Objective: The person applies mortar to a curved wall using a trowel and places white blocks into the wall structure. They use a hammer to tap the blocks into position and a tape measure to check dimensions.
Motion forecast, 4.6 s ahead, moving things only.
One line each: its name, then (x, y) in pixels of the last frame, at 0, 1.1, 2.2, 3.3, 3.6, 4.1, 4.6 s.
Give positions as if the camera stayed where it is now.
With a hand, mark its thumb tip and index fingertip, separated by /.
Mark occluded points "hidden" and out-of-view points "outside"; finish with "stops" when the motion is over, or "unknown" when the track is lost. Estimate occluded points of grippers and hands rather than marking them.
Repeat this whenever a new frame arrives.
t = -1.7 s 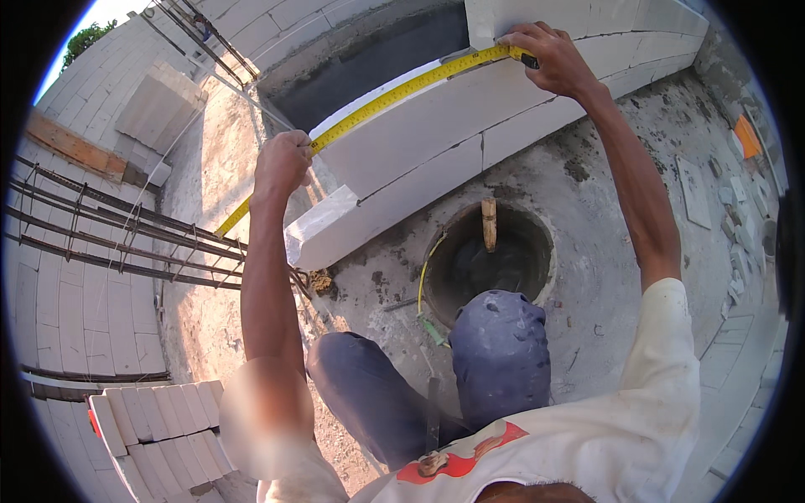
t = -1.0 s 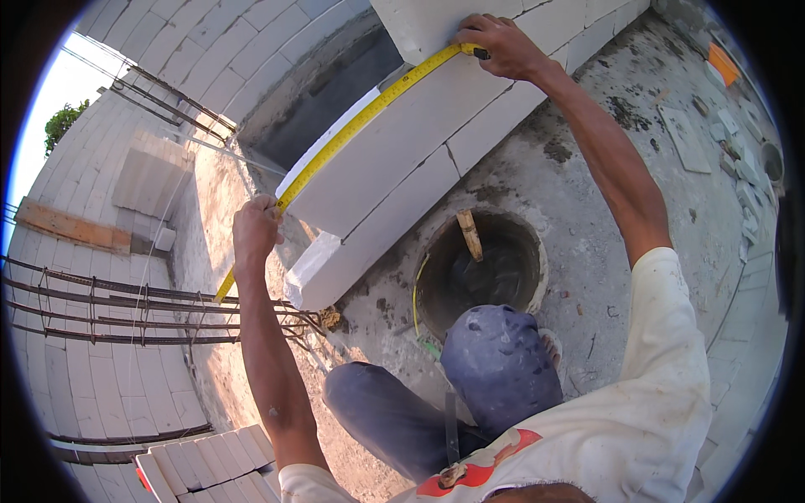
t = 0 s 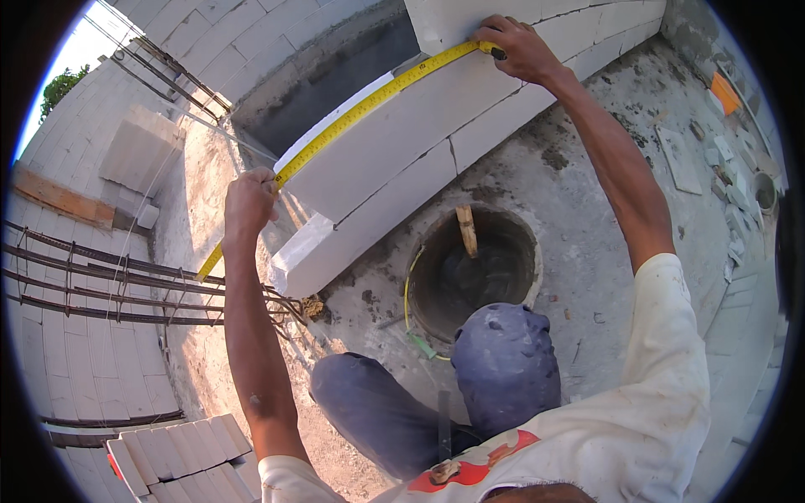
yellow and black tape measure: (494, 50) hidden outside outside outside outside outside
left hand: (270, 182)/(276, 184) outside (403, 474)/(433, 450) (660, 356)/(660, 328) (710, 408)/(707, 394) outside outside/(599, 496)

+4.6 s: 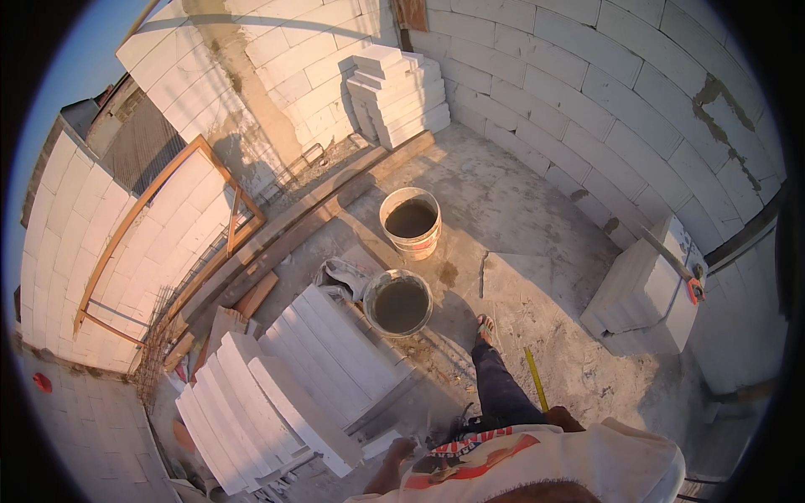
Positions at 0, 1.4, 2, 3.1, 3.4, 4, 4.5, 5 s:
yellow and black tape measure: (548, 412) (482, 130) (398, 69) (425, 65) (427, 67) (433, 70) (423, 62) (397, 73)
left hand: (414, 448)/(414, 447) (391, 157)/(390, 161) (433, 221)/(430, 228) (382, 162)/(382, 169) (386, 178)/(384, 188) (392, 143)/(392, 152) (382, 105)/(381, 114) (389, 73)/(401, 78)
right hand: (537, 416)/(545, 418) (473, 124)/(476, 128) (385, 65)/(389, 71) (417, 62)/(421, 64) (421, 65)/(425, 67) (430, 71)/(431, 68) (419, 61)/(418, 62) (395, 68)/(395, 71)

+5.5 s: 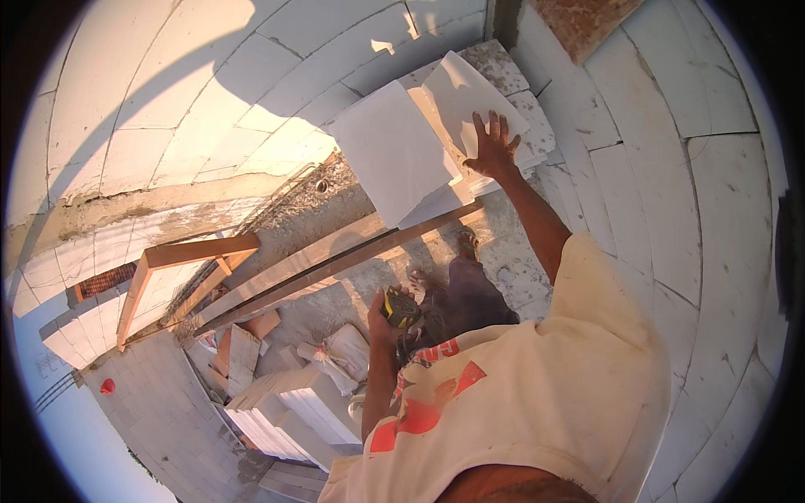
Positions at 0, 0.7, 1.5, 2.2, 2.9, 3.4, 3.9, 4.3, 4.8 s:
yellow and black tape measure: (399, 309) (399, 339) (406, 323) (436, 378) (495, 407) (508, 401) (478, 426) (465, 462) (452, 491)
large white block piece: (472, 101) (471, 102) (511, 115) (520, 138) (425, 337) (381, 410) (382, 430) (378, 457) (373, 468)
left hand: (379, 289)/(399, 286) (384, 325)/(396, 323) (394, 306)/(404, 306) (417, 372)/(425, 369) (474, 405)/(486, 399) (487, 407)/(496, 400) (467, 433)/(471, 427) (465, 454)/(471, 451) (437, 488)/(446, 485)
right hand: (470, 161)/(482, 115) (497, 120)/(503, 75) (533, 139)/(543, 141) (543, 133)/(547, 126) (456, 300)/(449, 272) (385, 394)/(364, 384) (375, 418)/(359, 413) (380, 448)/(364, 442) (380, 466)/(378, 459)

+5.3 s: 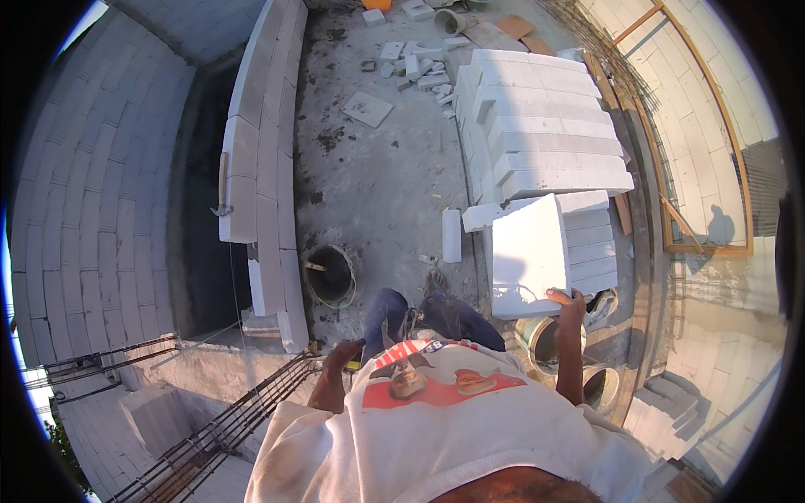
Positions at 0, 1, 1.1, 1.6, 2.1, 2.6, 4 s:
yellow and black tape measure: (352, 363) (327, 160) (341, 131) (403, 90) (406, 78) (363, 89) (368, 370)
large white block piece: (528, 255) (528, 135) (528, 141) (539, 162) (537, 153) (516, 107) (342, 225)
small narrow white block offcut: (411, 67) (411, 67) (411, 67) (411, 67) (416, 58) (355, 60) (331, 373)
left hand: (364, 342)/(361, 346) (337, 148)/(335, 156) (353, 121)/(350, 128) (418, 83)/(402, 87) (413, 69)/(412, 79) (351, 79)/(370, 83) (342, 371)/(355, 361)
right hand: (553, 292)/(562, 286) (526, 146)/(514, 154) (527, 149)/(515, 160) (528, 156)/(515, 177) (528, 146)/(512, 167) (514, 109)/(503, 121) (347, 200)/(352, 219)

